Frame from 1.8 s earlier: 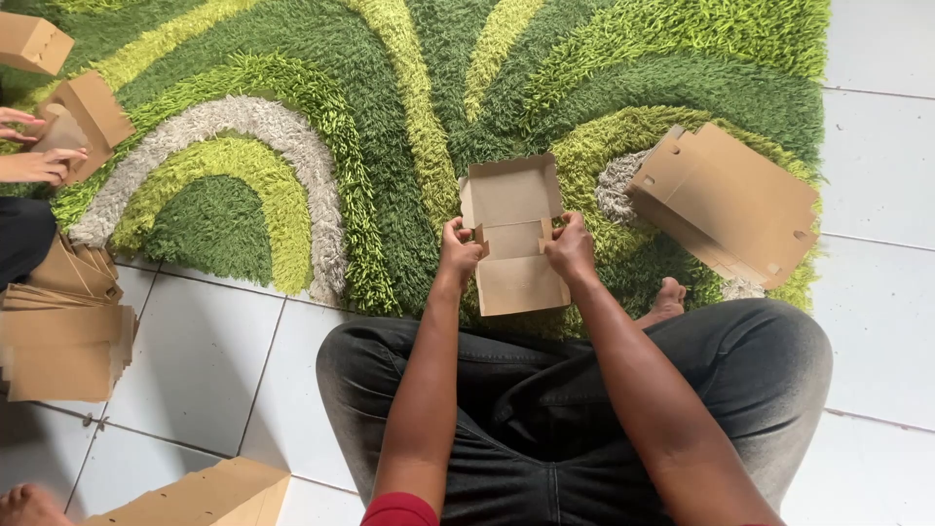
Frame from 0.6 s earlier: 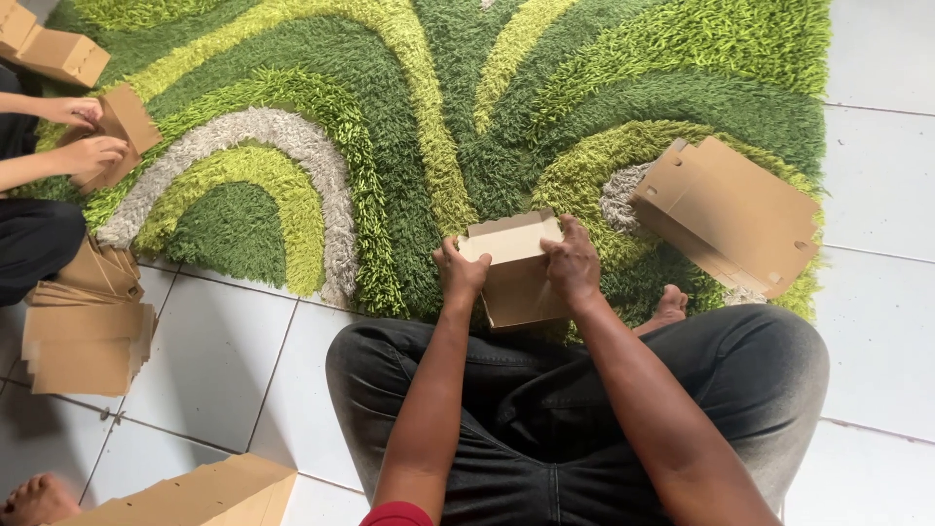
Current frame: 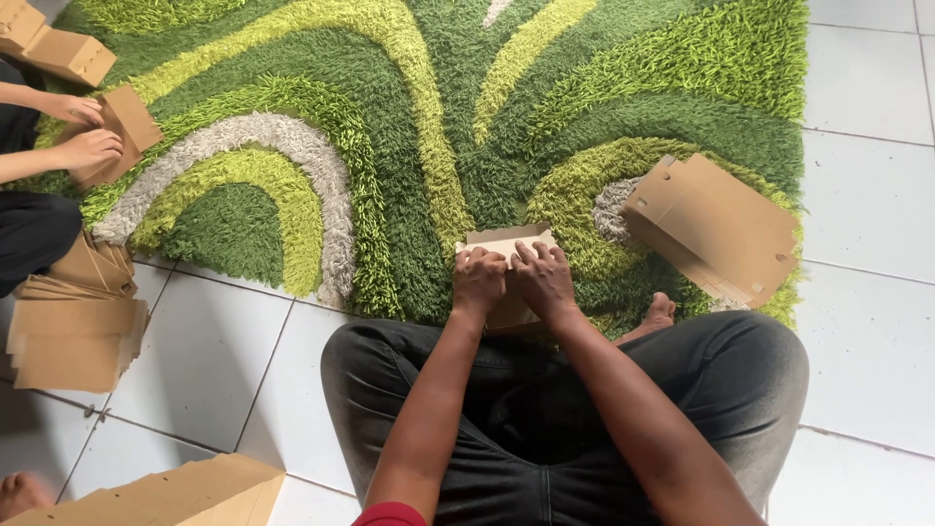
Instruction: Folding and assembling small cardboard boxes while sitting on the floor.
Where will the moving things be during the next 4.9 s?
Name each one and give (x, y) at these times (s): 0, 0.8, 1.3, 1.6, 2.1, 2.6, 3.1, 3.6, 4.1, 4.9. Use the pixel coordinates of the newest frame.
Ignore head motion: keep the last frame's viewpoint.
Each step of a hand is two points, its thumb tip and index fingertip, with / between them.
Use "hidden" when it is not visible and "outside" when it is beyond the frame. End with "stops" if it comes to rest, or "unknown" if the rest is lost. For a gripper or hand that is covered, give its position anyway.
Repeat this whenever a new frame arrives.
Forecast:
left hand: (501, 268)/(506, 271) (481, 270)/(489, 273) (511, 272)/(503, 260) (548, 267)/(540, 268) (550, 272)/(554, 273) (542, 272)/(544, 271) (545, 271)/(545, 268) (543, 273)/(543, 271) (544, 266)/(545, 265) (549, 273)/(548, 267)
right hand: (522, 272)/(512, 258) (531, 265)/(520, 259) (557, 241)/(559, 237) (556, 252)/(560, 244) (559, 271)/(581, 246) (563, 276)/(567, 273) (544, 272)/(562, 257) (550, 272)/(563, 259) (554, 271)/(559, 263) (563, 275)/(563, 262)

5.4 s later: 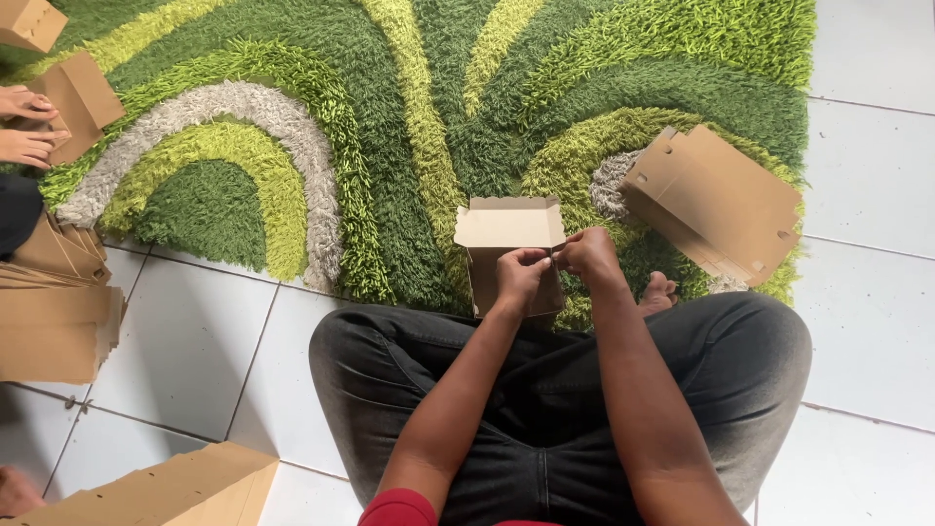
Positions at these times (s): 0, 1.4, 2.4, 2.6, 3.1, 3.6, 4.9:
left hand: (550, 261)/(546, 253) (534, 257)/(523, 249) (476, 267)/(473, 252) (466, 264)/(465, 246) (466, 269)/(469, 248) (477, 262)/(471, 251) (466, 255)/(467, 246)
right hand: (556, 257)/(560, 243) (561, 251)/(573, 237) (473, 251)/(487, 249) (477, 254)/(487, 248) (478, 256)/(489, 249) stops

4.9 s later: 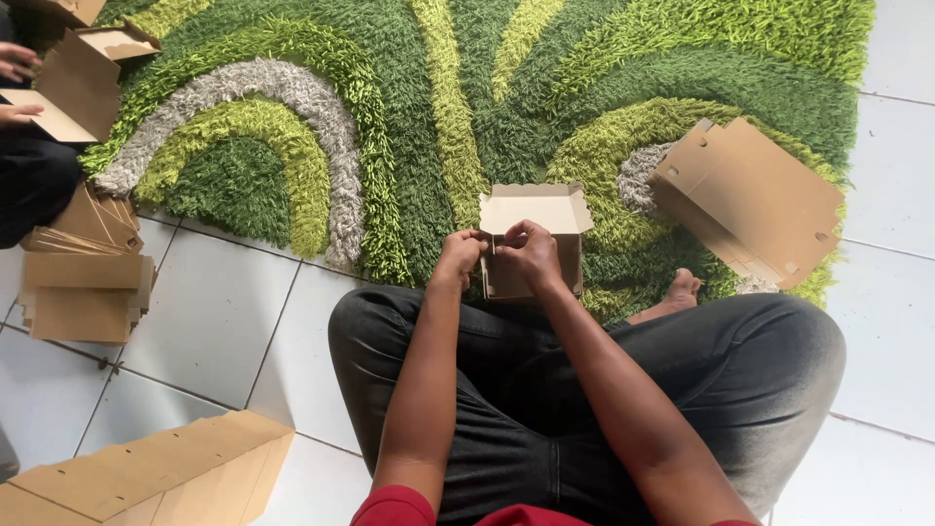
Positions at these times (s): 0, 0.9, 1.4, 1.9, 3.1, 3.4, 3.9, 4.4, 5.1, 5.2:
left hand: (486, 242)/(487, 234) (493, 252)/(491, 237) (494, 248)/(487, 237) (492, 252)/(488, 238) (496, 259)/(496, 243) (495, 254)/(494, 245) (489, 259)/(491, 241) (496, 259)/(500, 247) (502, 257)/(501, 254) (501, 257)/(501, 255)

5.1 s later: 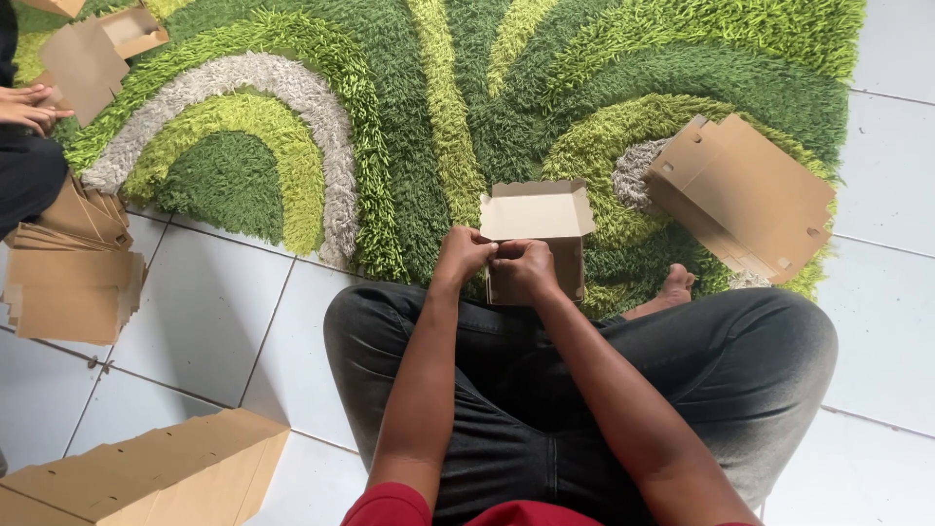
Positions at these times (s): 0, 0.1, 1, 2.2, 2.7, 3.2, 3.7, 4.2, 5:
left hand: (498, 251)/(497, 248) (497, 251)/(497, 249) (499, 245)/(493, 248) (490, 251)/(492, 250) (493, 244)/(489, 241) (496, 230)/(489, 240) (496, 243)/(482, 252) (482, 248)/(483, 256) (484, 258)/(485, 260)
right hand: (489, 262)/(495, 249) (491, 262)/(496, 249) (500, 254)/(498, 255) (501, 254)/(504, 258) (505, 245)/(504, 247) (491, 252)/(498, 255) (495, 251)/(499, 252) (505, 265)/(503, 266) (578, 248)/(592, 229)

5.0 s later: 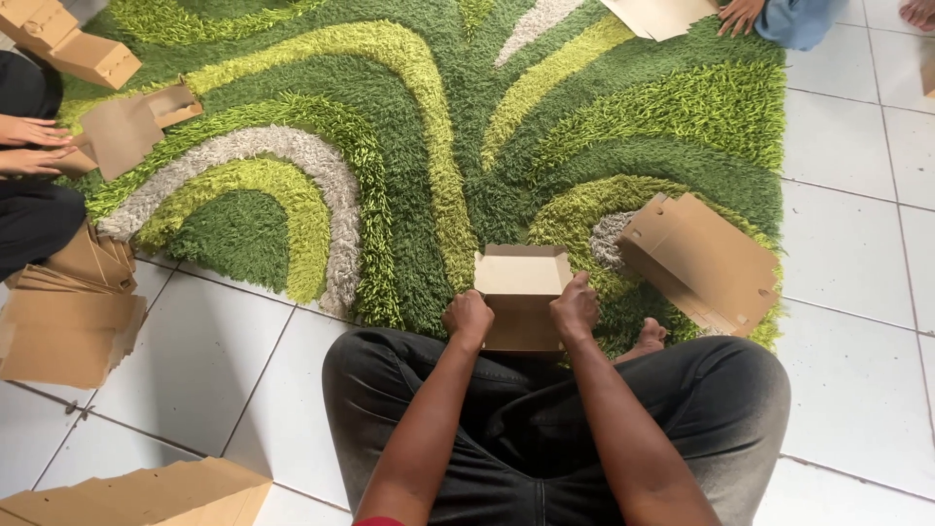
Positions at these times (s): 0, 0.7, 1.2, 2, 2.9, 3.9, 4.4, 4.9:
left hand: (477, 307)/(478, 310) (489, 277)/(479, 269) (491, 282)/(487, 259) (484, 259)/(487, 267) (499, 252)/(481, 230) (463, 257)/(485, 247) (496, 262)/(496, 245) (498, 250)/(501, 248)
right hand: (562, 300)/(574, 283) (544, 277)/(558, 269) (545, 266)/(546, 270) (550, 252)/(549, 257) (552, 246)/(569, 230) (564, 254)/(556, 242) (546, 255)/(552, 223) (507, 250)/(513, 254)

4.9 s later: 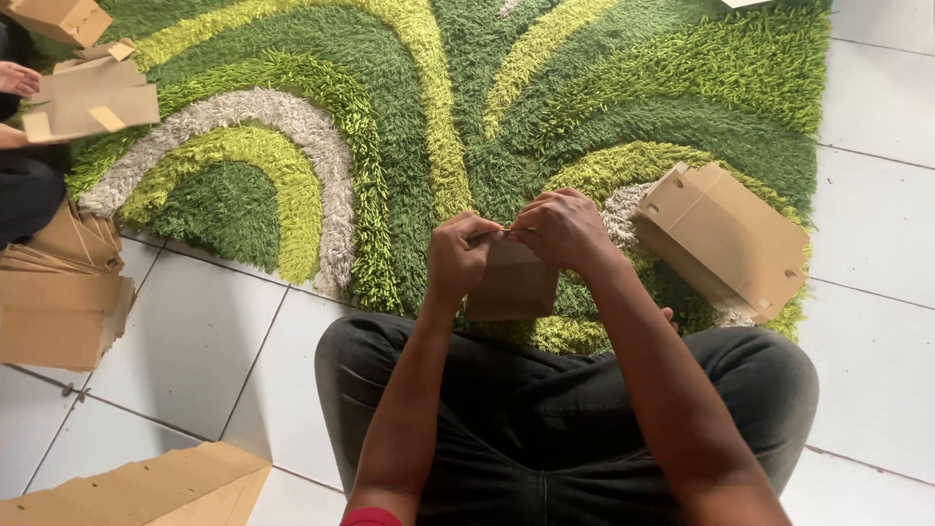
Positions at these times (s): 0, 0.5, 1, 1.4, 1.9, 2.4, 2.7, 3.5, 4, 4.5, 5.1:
left hand: (500, 235)/(503, 233) (486, 223)/(480, 218) (484, 226)/(459, 195) (487, 228)/(470, 216) (464, 222)/(455, 211) (479, 243)/(464, 240) (485, 239)/(471, 234) (537, 192)/(556, 191) (542, 201)/(559, 181) (539, 203)/(550, 176) (494, 217)/(455, 176)
right hand: (510, 235)/(517, 239) (559, 213)/(559, 214) (541, 223)/(558, 187) (545, 220)/(549, 207) (544, 205)/(572, 202) (556, 222)/(576, 209) (556, 219)/(568, 209) (550, 211)/(556, 203) (556, 198)/(558, 200) (548, 198)/(548, 206) (561, 190)/(565, 196)

